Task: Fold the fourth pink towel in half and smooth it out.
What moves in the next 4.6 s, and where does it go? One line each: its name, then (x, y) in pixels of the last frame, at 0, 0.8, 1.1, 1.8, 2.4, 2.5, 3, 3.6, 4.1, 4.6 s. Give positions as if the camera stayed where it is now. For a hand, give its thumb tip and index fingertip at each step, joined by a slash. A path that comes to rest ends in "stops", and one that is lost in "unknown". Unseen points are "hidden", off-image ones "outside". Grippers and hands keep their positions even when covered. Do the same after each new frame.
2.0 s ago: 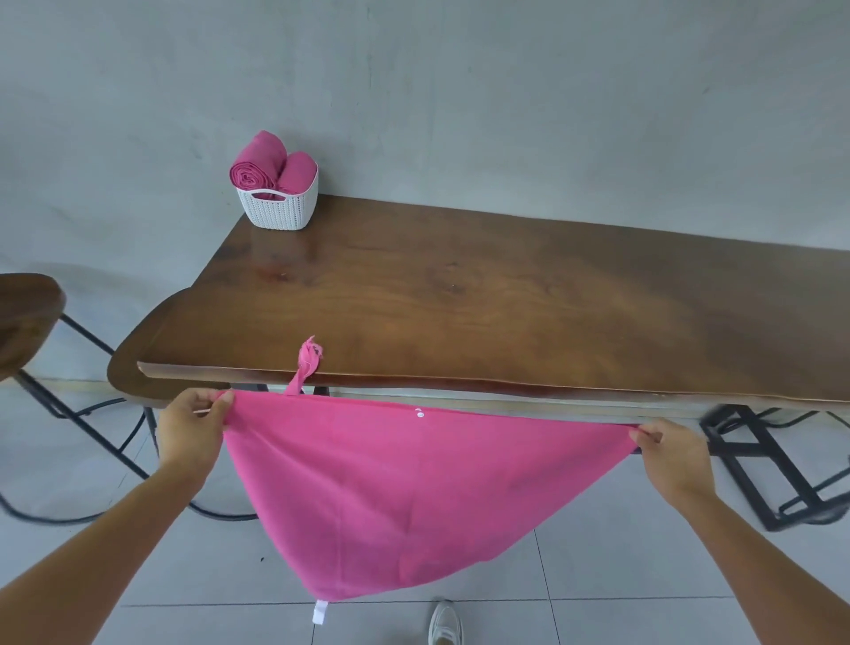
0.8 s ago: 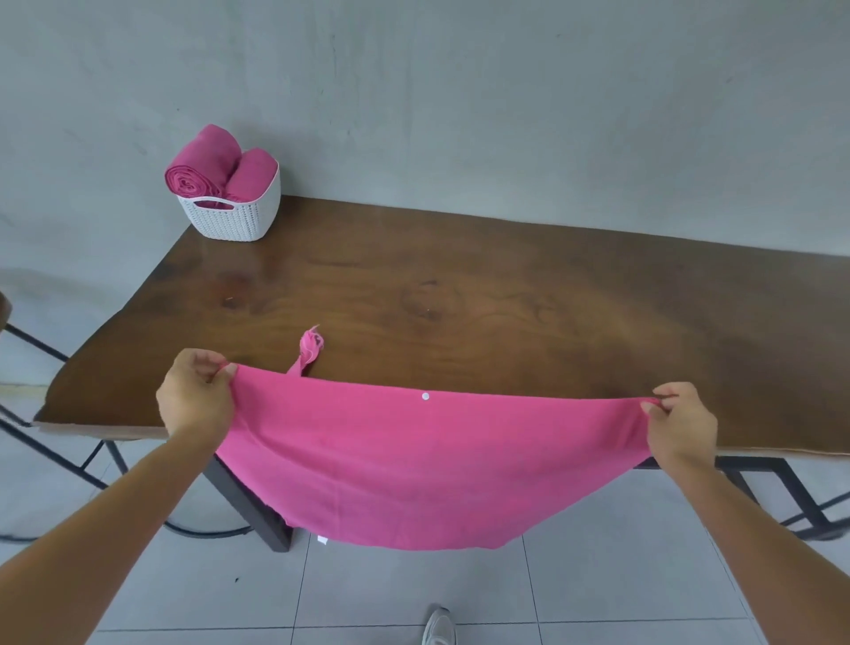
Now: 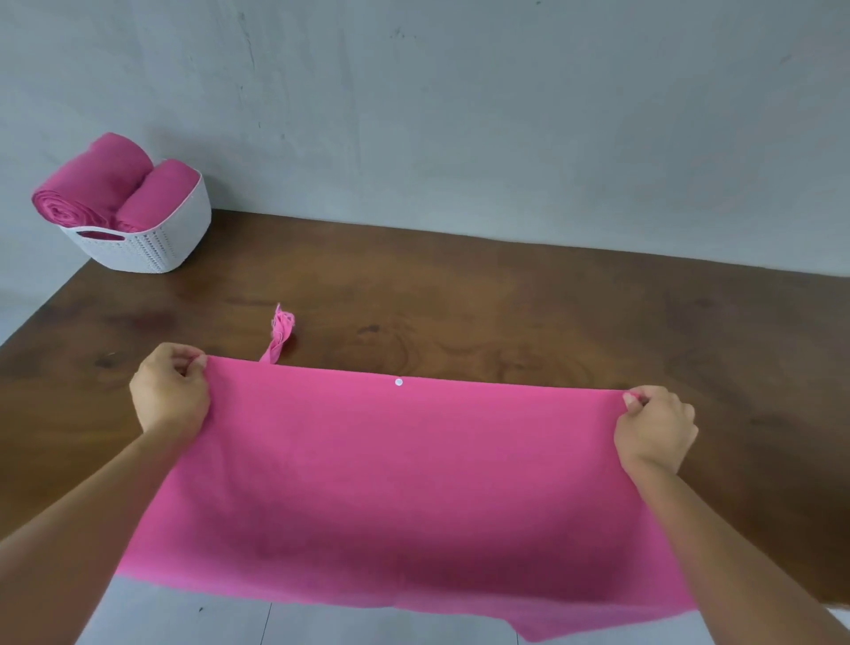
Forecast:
pink towel with white snap: (405, 512) (420, 439) (420, 403) (425, 367) (424, 382) (415, 405) (415, 405) (415, 405) (415, 405) (437, 416)
left hand: (197, 360)/(202, 359) (263, 271)/(262, 270) (276, 241)/(271, 239) (289, 209)/(283, 211) (306, 219)/(290, 204) (329, 225)/(312, 207) (479, 313)/(478, 287) (496, 331)/(495, 304) (510, 337)/(520, 313) (612, 365)/(635, 364)
right hand: (638, 398)/(630, 401) (614, 321)/(616, 316) (602, 285)/(606, 286) (586, 249)/(593, 253) (569, 255)/(587, 249) (565, 261)/(585, 251) (573, 315)/(591, 300) (621, 445)/(640, 412) (669, 561)/(701, 528) (674, 566)/(687, 564)

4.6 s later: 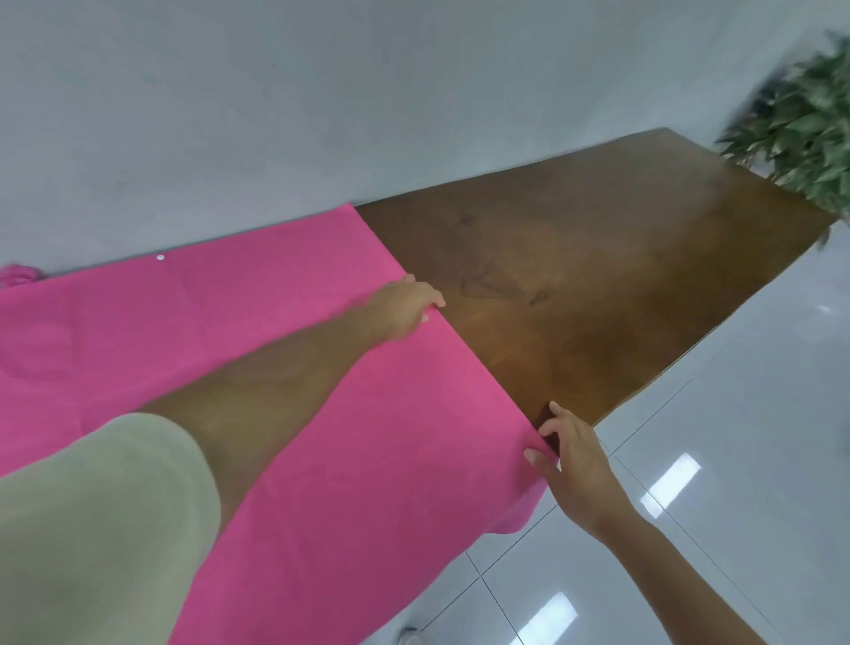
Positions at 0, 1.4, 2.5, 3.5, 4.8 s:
pink towel with white snap: (292, 446) (217, 517) outside outside (96, 578)
left hand: (421, 312)/(438, 301) (208, 343)/(231, 341) outside outside/(88, 629) outside
right hand: (528, 449)/(534, 442) (382, 593)/(441, 598) outside outside outside

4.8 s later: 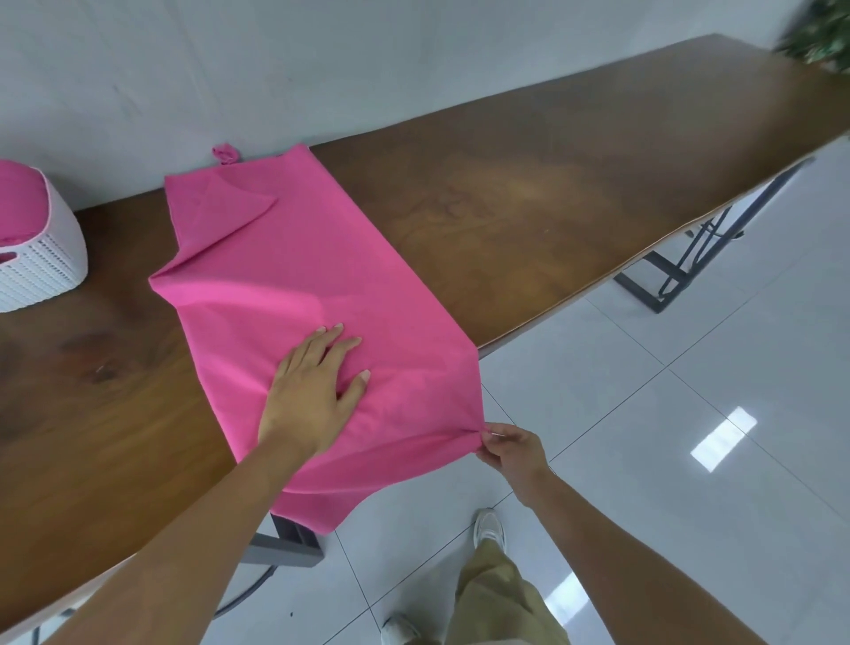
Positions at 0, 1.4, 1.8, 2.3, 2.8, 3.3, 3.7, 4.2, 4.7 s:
pink towel with white snap: (319, 326) (321, 327) (321, 327) (321, 327) (321, 327) (324, 316) (307, 298) (303, 292) (301, 293)
left hand: (362, 370)/(354, 337) (362, 371)/(353, 339) (362, 369)/(353, 337) (360, 365)/(354, 341) (277, 235)/(257, 224) (268, 222)/(248, 222) (251, 209)/(235, 210) (236, 193)/(230, 205) (189, 182)/(170, 190)
right hand: (484, 442)/(479, 435) (493, 469)/(483, 458) (491, 381)/(481, 381) (439, 317)/(418, 320) (387, 243)/(370, 244) (365, 218)/(347, 216) (322, 190)/(300, 175) (301, 174)/(265, 165) (307, 158)/(308, 161)

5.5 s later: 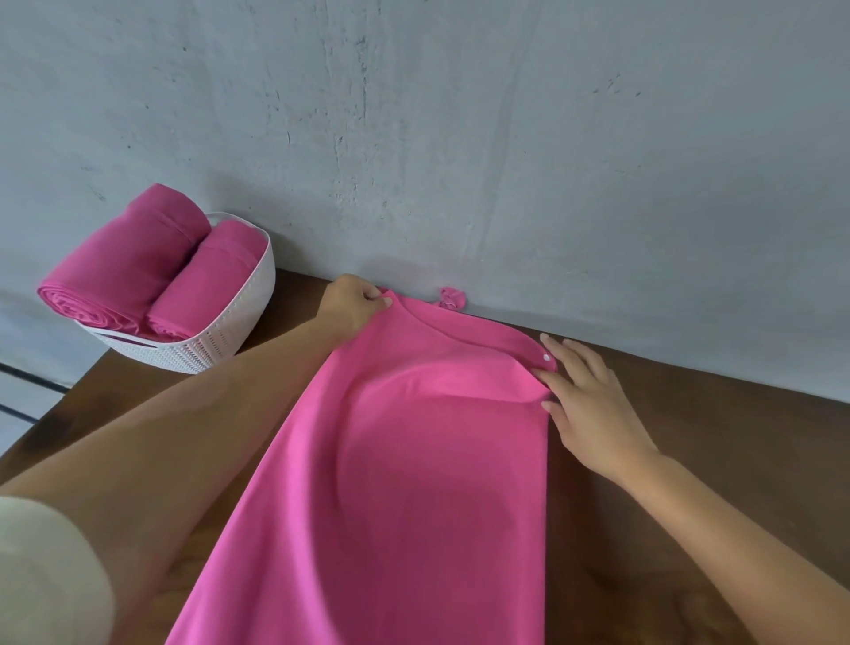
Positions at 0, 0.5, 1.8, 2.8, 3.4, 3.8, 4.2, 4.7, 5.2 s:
pink towel with white snap: (405, 512) (399, 510) outside outside outside outside outside outside outside
left hand: (385, 303)/(371, 316) (361, 313)/(356, 323) (217, 514)/(204, 511) outside outside outside outside outside outside
right hand: (548, 405)/(539, 374) (565, 381)/(568, 374) (557, 608)/(562, 605) outside outside outside outside outside outside

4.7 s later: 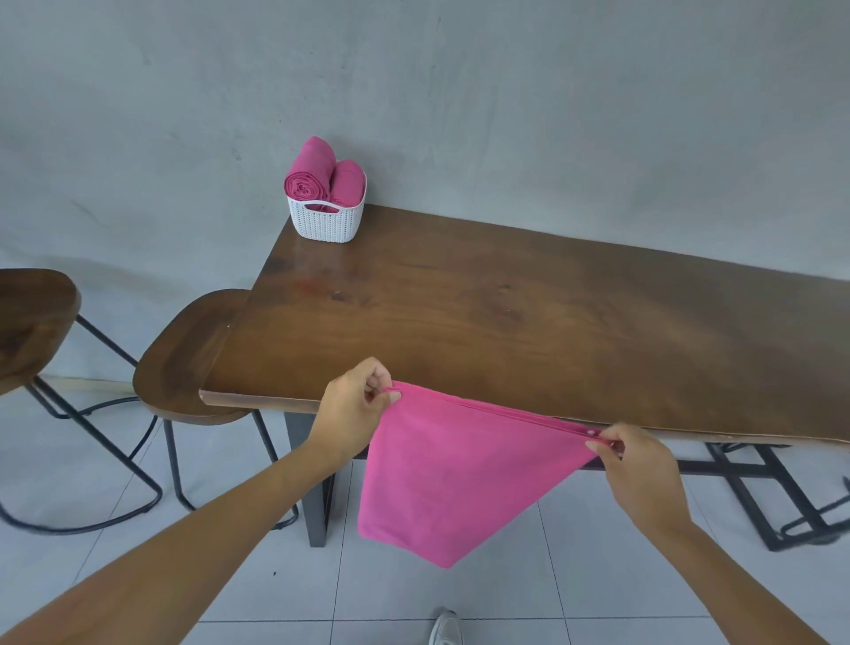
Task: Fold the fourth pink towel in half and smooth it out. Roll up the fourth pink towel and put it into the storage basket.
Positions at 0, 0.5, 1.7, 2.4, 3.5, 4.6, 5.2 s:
pink towel with white snap: (452, 468) (490, 425) (505, 398) (501, 348) (492, 302) (507, 331) (507, 331)
left hand: (393, 394)/(384, 396) (418, 352)/(422, 354) (439, 287)/(435, 290) (439, 246)/(436, 248) (451, 216)/(447, 209) (514, 258)/(509, 246) (522, 266)/(511, 253)
right hand: (595, 441)/(598, 451) (608, 378)/(605, 378) (576, 308)/(578, 312) (561, 268)/(566, 274) (544, 230)/(551, 234) (566, 316)/(577, 301) (589, 383)/(611, 360)

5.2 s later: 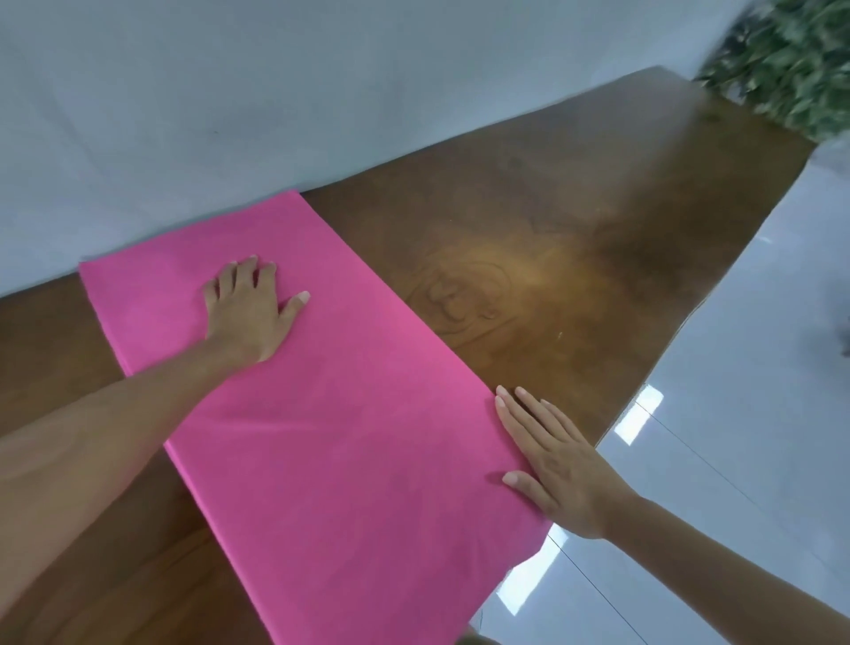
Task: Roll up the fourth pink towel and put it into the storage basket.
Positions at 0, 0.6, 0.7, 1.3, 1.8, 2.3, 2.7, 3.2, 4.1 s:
pink towel with white snap: (339, 419) (347, 429) (349, 431) (378, 461) (404, 515) (365, 593) (319, 487) (337, 524) (335, 525)
left hand: (300, 292)/(269, 269) (382, 299)/(387, 286) (381, 298)/(377, 291) (338, 285)/(339, 280) (303, 269)/(307, 265) (163, 292)/(166, 289) (139, 403)/(117, 362) (366, 515)/(326, 458) (378, 537)/(338, 485)
right hand: (501, 469)/(502, 400) (515, 445)/(524, 444) (521, 453)/(534, 460) (572, 506)/(581, 513) (626, 571)/(644, 590) outside outside outside outside/(455, 614)

